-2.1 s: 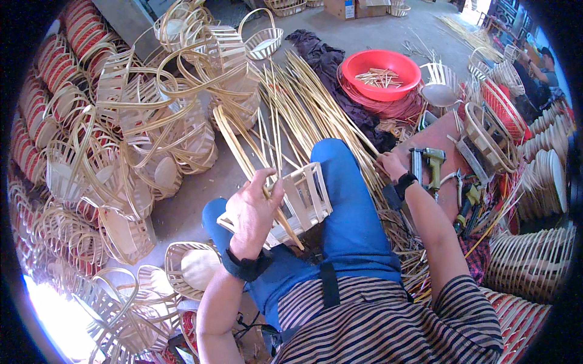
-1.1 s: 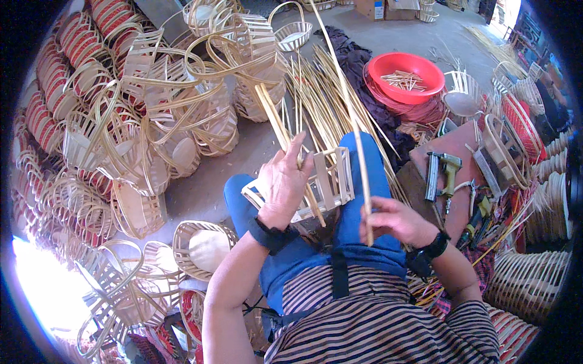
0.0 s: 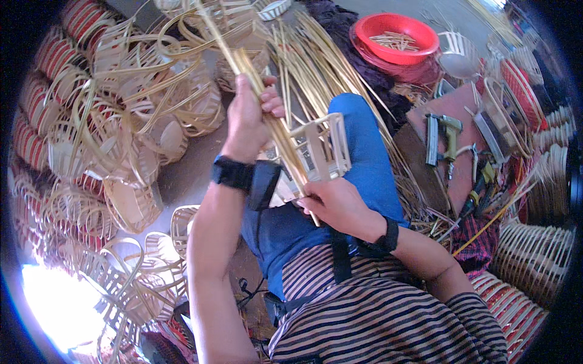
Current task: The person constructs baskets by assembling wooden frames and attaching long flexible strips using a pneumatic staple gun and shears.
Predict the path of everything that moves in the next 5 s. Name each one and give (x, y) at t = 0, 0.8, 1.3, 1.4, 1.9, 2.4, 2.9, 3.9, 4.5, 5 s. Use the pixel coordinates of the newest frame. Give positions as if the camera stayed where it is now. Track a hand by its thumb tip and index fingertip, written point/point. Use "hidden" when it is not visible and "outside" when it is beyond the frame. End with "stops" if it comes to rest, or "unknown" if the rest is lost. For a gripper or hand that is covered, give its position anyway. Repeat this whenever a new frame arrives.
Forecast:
oval slatted basket with hoop handle: (305, 159) (275, 186) (254, 213) (252, 219) (236, 255) (248, 242) (252, 233) (253, 227) (255, 222) (261, 218)
left hand: (246, 65)/(278, 72) (231, 202)/(226, 179) (194, 242)/(179, 219) (192, 250)/(176, 226) (158, 277)/(154, 261) (167, 262)/(163, 245) (173, 257)/(170, 240) (177, 254)/(174, 238) (182, 255)/(178, 240) (194, 264)/(187, 247)
right hand: (309, 196)/(317, 196) (378, 157)/(380, 159) (359, 171)/(361, 170) (365, 169)/(366, 163) (360, 171)/(361, 167) (357, 180)/(364, 176) (366, 175)/(369, 168) (369, 165)/(374, 160) (370, 168)/(374, 161) (377, 170)/(381, 167)

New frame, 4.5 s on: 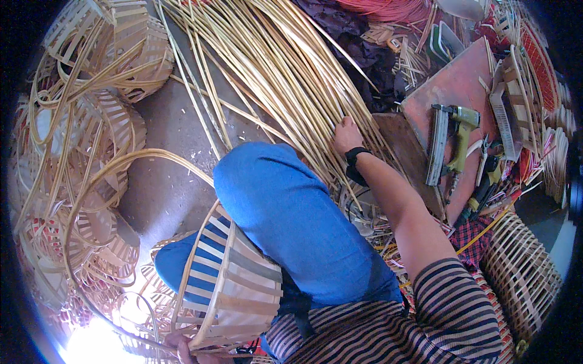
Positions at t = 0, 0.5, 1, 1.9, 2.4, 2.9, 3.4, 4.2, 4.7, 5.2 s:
oval slatted basket with hoop handle: (230, 279) (233, 278) (231, 280) (241, 258) (259, 255) (251, 237) (257, 225) (233, 227) (247, 231) (247, 220)
long thin bamboo strip: hidden hidden hidden (323, 94) (360, 228) (150, 192) (154, 183) (123, 215) (172, 202) (171, 185)
olive staple gun with black magazine and orange label: (487, 177) (487, 177) (487, 177) (487, 177) (487, 177) (487, 177) (487, 177) (487, 177) (482, 133) (474, 210)
left hand: (196, 354)/(184, 337) (209, 361)/(194, 343) (213, 363)/(196, 346) (215, 299)/(199, 282) (229, 244)/(219, 226) (204, 210)/(163, 169) (123, 133)/(160, 121) (221, 239)/(184, 192) (244, 226)/(203, 187) (253, 213)/(209, 167)
right hand: (340, 132)/(344, 121) (350, 133)/(354, 127) (348, 137)/(352, 140) (384, 152)/(370, 151) (417, 309)/(405, 306) (281, 256)/(289, 250) (275, 243)/(285, 242) (405, 160)/(412, 151) (474, 132)/(480, 132) (472, 185)/(474, 167)

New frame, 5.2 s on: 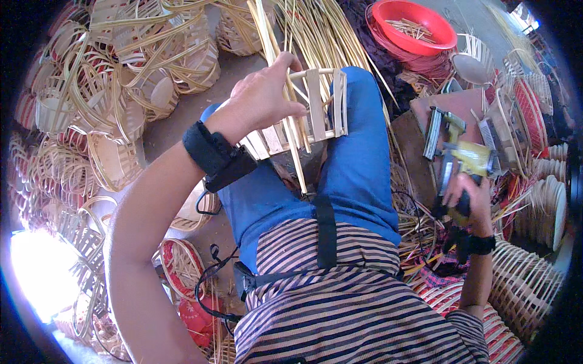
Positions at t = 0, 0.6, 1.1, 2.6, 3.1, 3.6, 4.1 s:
oval slatted basket with hoop handle: (296, 111) (296, 118) (296, 119) (292, 115) (296, 124) (290, 139) (289, 138)
long thin bamboo strip: (272, 55) (275, 53) (274, 56) (270, 40) (268, 39) (275, 47) (276, 42)
olive staple gun with black magazine and orange label: (465, 168) (354, 164) (350, 168) (349, 171) (357, 164) (365, 131) (355, 139)
left hand: (306, 103)/(299, 61) (313, 102)/(303, 63) (312, 103)/(302, 62) (270, 50)/(274, 36) (279, 29)/(283, 32) (293, 51)/(306, 71) (297, 47)/(312, 68)
right hand: (463, 175)/(465, 165) (366, 184)/(363, 170) (361, 188)/(357, 172) (356, 192)/(352, 175) (362, 186)/(360, 152) (369, 154)/(361, 128) (356, 164)/(354, 135)

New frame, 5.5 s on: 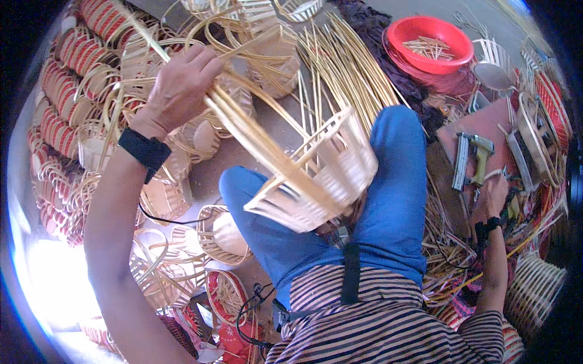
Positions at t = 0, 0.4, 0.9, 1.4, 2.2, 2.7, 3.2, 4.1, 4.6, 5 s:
oval slatted basket with hoop handle: (314, 173) (333, 108) (356, 130) (364, 109) (364, 111) (333, 160) (345, 168) (336, 174) (340, 179) (328, 162)
long thin bamboo strip: (210, 94) (215, 115) (220, 128) (231, 140) (230, 111) (239, 55) (245, 36) (255, 103) (263, 95) (229, 81)
olive nail gun with long silver magazine: (475, 155) (473, 155) (518, 211) (376, 167) (426, 149) (475, 162) (478, 160) (487, 153) stops
left hand: (220, 73)/(224, 61) (256, 104)/(266, 69) (271, 97)/(272, 69) (281, 107)/(279, 75) (274, 87)/(266, 64) (288, 71)/(310, 55) (339, 74)/(340, 64) (241, 113)/(226, 84) (270, 97)/(260, 52) (185, 128)/(180, 128)
right hand: (489, 182)/(500, 171) (478, 158)/(486, 151) (463, 171)/(460, 166) (361, 177)/(351, 153) (398, 154)/(388, 138) (483, 145)/(478, 147) (440, 82)/(438, 71) (333, 101)/(352, 94) (292, 94)/(316, 59) (341, 48)/(372, 31)

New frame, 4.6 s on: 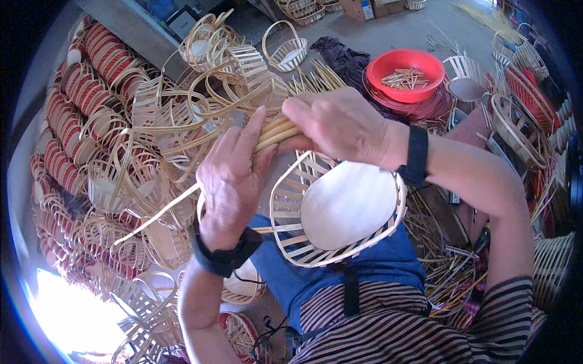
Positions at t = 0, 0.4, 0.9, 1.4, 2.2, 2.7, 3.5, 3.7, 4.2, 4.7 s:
oval slatted basket with hoop handle: (339, 207) (327, 194) (316, 211) (320, 209) (318, 211) (313, 216) (313, 214) (312, 214) (304, 220) (301, 222)
long thin bamboo strip: (269, 141) (240, 130) (269, 149) (278, 145) (275, 144) (273, 147) (277, 143) (276, 145) (283, 138) (285, 136)
olive nail gun with long silver magazine: (469, 163) (469, 163) (469, 163) (469, 163) (462, 157) (402, 167) (396, 162) (393, 160) (352, 192) (351, 192)
left hand: (274, 142)/(265, 104) (200, 170)/(195, 170) (254, 166)/(249, 141) (251, 165)/(247, 139) (269, 156)/(252, 148) (275, 153)/(255, 154) (278, 154)/(258, 153) (277, 154)/(258, 154) (271, 141)/(273, 121) (276, 140)/(275, 127)
right hand: (292, 139)/(310, 108) (330, 97)/(354, 78) (329, 127)/(345, 116) (380, 125)/(385, 100) (458, 159)/(461, 156) (401, 180)/(393, 158) (393, 177)/(386, 159) (394, 174)/(386, 157) (354, 218)/(346, 195) (354, 210)/(341, 186)

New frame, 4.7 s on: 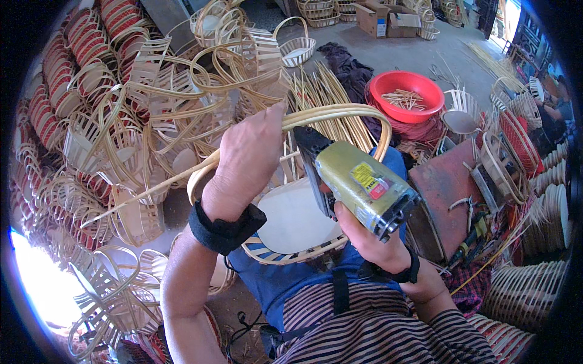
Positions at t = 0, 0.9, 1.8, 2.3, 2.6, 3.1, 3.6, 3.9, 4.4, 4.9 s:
oval slatted basket with hoop handle: (291, 211) (311, 218) (301, 221) (307, 225) (305, 228) (306, 225) (313, 220) (308, 214) (314, 216) (318, 213)
long thin bamboo strip: (291, 120) (277, 121) (256, 141) (282, 113) (303, 99) (315, 99) (299, 98) (289, 109) (295, 110) (300, 104)
olive nail gun with long silver magazine: (355, 185) (308, 220) (312, 227) (312, 227) (312, 227) (312, 227) (312, 227) (314, 221) (333, 181) (385, 146)
left hand: (282, 121)/(283, 109) (257, 143)/(249, 106) (237, 167)/(218, 137) (237, 168)/(222, 155) (256, 221)/(253, 212) (251, 194)/(243, 178) (236, 184)/(236, 178) (243, 183)/(243, 180) (265, 169)/(257, 169) (274, 160)/(265, 163)
right hand: (347, 206)/(340, 180) (321, 220)/(320, 208) (274, 133)/(296, 106) (246, 211)/(225, 146) (254, 180)/(242, 137) (255, 177)/(257, 142) (240, 177)/(223, 136) (335, 229)/(319, 203) (349, 193)/(344, 180) (379, 171)/(375, 150)

